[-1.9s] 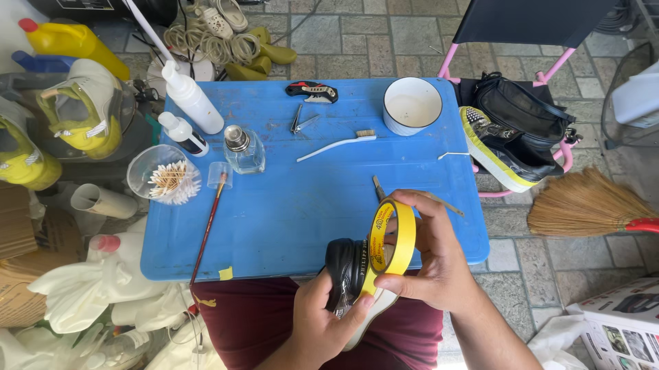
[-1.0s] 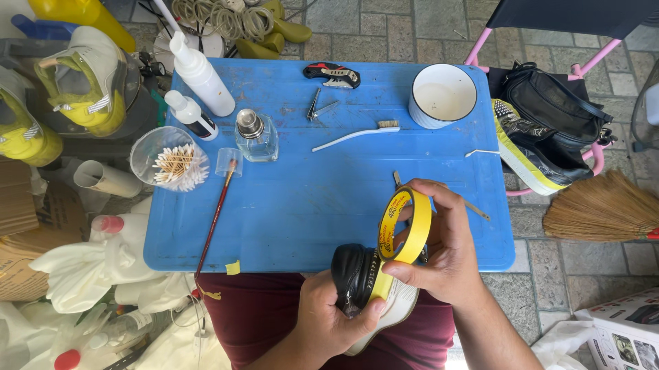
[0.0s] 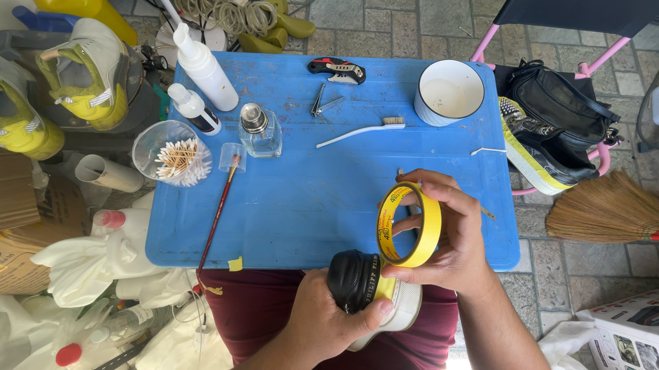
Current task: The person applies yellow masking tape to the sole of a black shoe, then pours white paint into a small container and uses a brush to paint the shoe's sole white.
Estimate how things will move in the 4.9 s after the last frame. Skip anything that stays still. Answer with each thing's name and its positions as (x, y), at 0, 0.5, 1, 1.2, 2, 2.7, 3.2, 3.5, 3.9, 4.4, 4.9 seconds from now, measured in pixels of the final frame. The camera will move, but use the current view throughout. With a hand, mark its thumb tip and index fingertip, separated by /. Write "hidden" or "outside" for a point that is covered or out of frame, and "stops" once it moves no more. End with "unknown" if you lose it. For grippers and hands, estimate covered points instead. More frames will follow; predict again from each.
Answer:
black sneaker with white sole: (374, 296) (374, 296) (368, 291) (364, 292) (366, 293) (366, 290) (364, 302) (362, 301) (361, 304) (356, 307) (356, 307)
roll of yellow masking tape: (409, 224) (409, 223) (406, 218) (396, 220) (401, 221) (419, 232) (409, 257) (409, 259) (405, 261) (392, 263) (393, 261)
left hand: (389, 307)/(374, 298) (387, 305)/(376, 293) (375, 294)/(325, 237) (372, 283)/(340, 237) (375, 280)/(345, 246) (370, 306)/(355, 267) (374, 312)/(347, 286) (372, 306)/(348, 282) (375, 314)/(347, 285) (366, 310)/(336, 288) (366, 315)/(333, 290)
right hand: (386, 276)/(428, 185) (386, 273)/(429, 186) (378, 266)/(425, 183) (371, 268)/(416, 183) (372, 266)/(421, 187) (385, 272)/(453, 203) (381, 296)/(432, 233) (380, 292)/(434, 236) (377, 295)/(426, 239) (369, 298)/(404, 241) (370, 295)/(401, 241)

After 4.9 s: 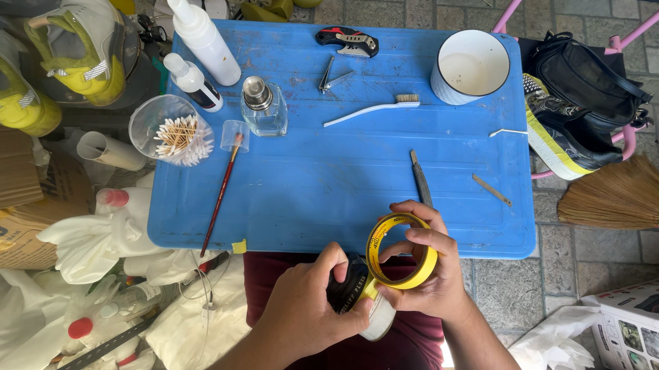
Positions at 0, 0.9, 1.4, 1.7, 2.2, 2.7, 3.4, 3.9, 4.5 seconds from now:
black sneaker with white sole: (360, 296) (356, 296) (355, 298) (355, 298) (354, 300) (330, 307) (317, 305) stops
roll of yellow masking tape: (402, 251) (392, 251) (394, 251) (391, 254) (387, 255) (364, 276) (363, 282) (360, 270) (364, 276)
left hand: (371, 305)/(338, 279) (363, 302)/(327, 285) (362, 307)/(326, 289) (363, 306)/(326, 291) (361, 311)/(322, 297) (330, 318)/(290, 293) (312, 324)/(274, 295) (314, 321)/(273, 299) (312, 327)/(273, 302)
right hand: (376, 284)/(411, 231) (374, 281)/(401, 242) (372, 278)/(405, 246) (372, 279)/(404, 246) (370, 281)/(397, 251) (369, 313)/(375, 274) (368, 314)/(368, 293) (362, 303)/(368, 284) (365, 308)/(369, 287)

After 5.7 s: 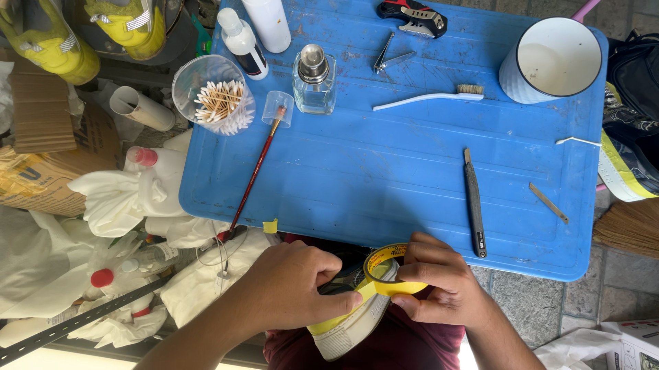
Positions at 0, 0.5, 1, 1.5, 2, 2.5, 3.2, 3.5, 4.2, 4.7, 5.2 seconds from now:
black sneaker with white sole: (349, 305) (351, 306) (350, 307) (354, 312) (351, 311) (346, 306) (350, 296) (315, 295) (425, 169) (428, 163) (436, 159)
roll of yellow masking tape: (396, 269) (397, 269) (395, 269) (399, 272) (393, 275) (388, 276) (533, 195) (550, 160) (577, 156) stops
left hand: (355, 302)/(300, 294) (353, 311)/(306, 293) (353, 312)/(306, 295) (370, 292)/(359, 289) (362, 298)/(353, 294) (354, 295)/(344, 289) (351, 324)/(342, 305) (287, 310)/(308, 274) (414, 246)/(407, 236) (435, 252)/(420, 214) (449, 231)/(451, 220)
right hand: (391, 301)/(397, 283) (394, 298)/(399, 281) (392, 300)/(400, 284) (383, 307)/(395, 289) (373, 309)/(375, 287) (361, 310)/(368, 284) (501, 214)/(510, 205) (524, 184)/(534, 172) (468, 264)/(481, 225) (452, 255)/(478, 220) (473, 236)/(470, 219)

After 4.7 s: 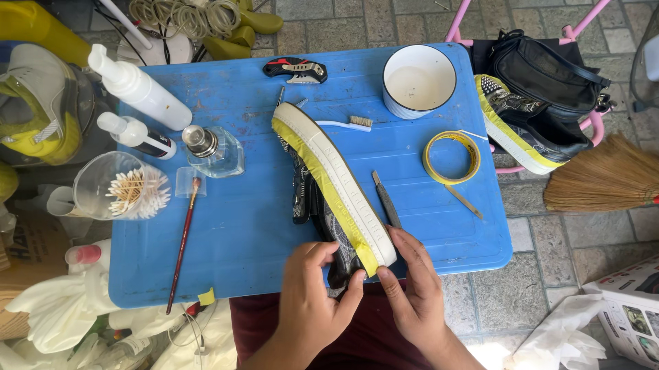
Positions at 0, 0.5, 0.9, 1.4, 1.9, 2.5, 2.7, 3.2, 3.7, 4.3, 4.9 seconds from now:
black sneaker with white sole: (333, 195) (327, 194) (325, 194) (325, 194) (325, 190) (327, 192) (327, 191) (324, 191) stops
left hand: (360, 275)/(332, 244) (357, 254)/(353, 244) (358, 256)/(353, 245) (358, 256)/(351, 246) (362, 255)/(355, 245) (362, 255)/(353, 244) (360, 253)/(352, 243) (351, 249)/(336, 246) (349, 244)/(337, 242) (351, 241)/(334, 242) (338, 235)/(318, 234)
right hand: (381, 272)/(392, 234) (386, 250)/(378, 236) (373, 256)/(364, 246) (371, 258)/(362, 242) (379, 259)/(372, 245) (374, 257)/(371, 245) (374, 249)/(372, 239) (362, 271)/(373, 229) (360, 262)/(373, 230) (360, 260)/(374, 228) (356, 244)/(377, 226)

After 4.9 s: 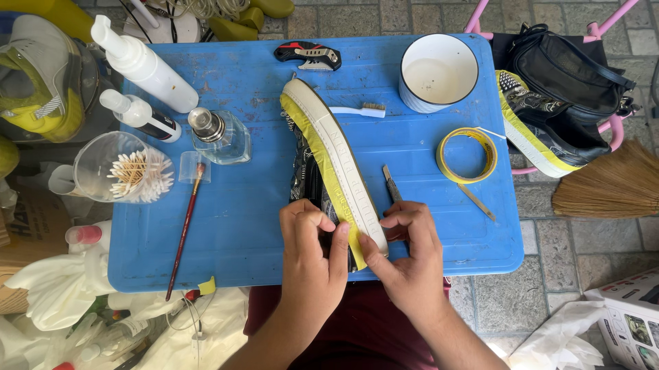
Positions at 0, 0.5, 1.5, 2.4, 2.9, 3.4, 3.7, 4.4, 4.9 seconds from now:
black sneaker with white sole: (329, 178) (331, 176) (356, 211) (310, 242) (295, 237) stops
slim dark craft knife: (394, 191) (394, 191) hidden (396, 195) (449, 207) (391, 239) (389, 236) (406, 232) (413, 229)
left hand: (347, 227)/(326, 224) (351, 248)/(320, 214) (376, 282)/(373, 239) (336, 278)/(346, 201) (342, 251)/(360, 225) (336, 262)/(334, 247) stops
right hand: (364, 237)/(388, 219) (368, 258)/(382, 212) (403, 276)/(407, 216) (408, 223)/(404, 186) (442, 213)/(443, 190) (392, 255)/(390, 227) (389, 252)/(387, 224) (402, 245)/(400, 221) (406, 241)/(399, 218)

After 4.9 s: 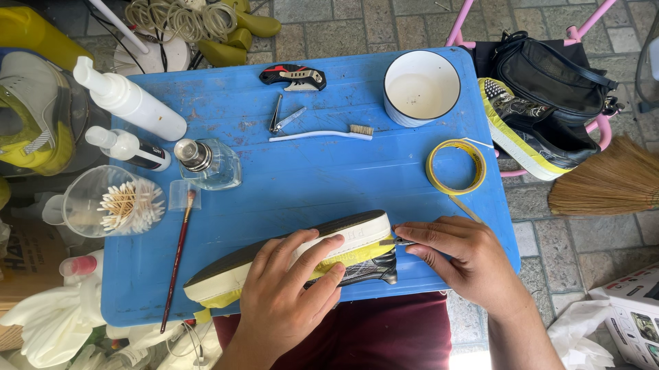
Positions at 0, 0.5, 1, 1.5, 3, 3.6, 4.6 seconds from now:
black sneaker with white sole: (297, 261) (297, 261) (295, 261) (295, 261) (298, 265) (395, 350) (408, 335)
slim dark craft knife: (412, 243) (412, 238) (409, 235) (410, 239) (431, 250) (443, 276) (506, 299)
left hand: (338, 277)/(336, 267) (339, 280)/(336, 269) (337, 275)/(336, 266) (338, 278)/(334, 266) (360, 287)/(345, 223) (374, 344)/(377, 306) (419, 357)/(414, 299)
right hand: (406, 253)/(398, 231) (402, 247)/(396, 230) (402, 242)/(392, 223) (409, 245)/(399, 229) (419, 258)/(424, 247) (449, 285)/(432, 264) (481, 323)/(464, 311)

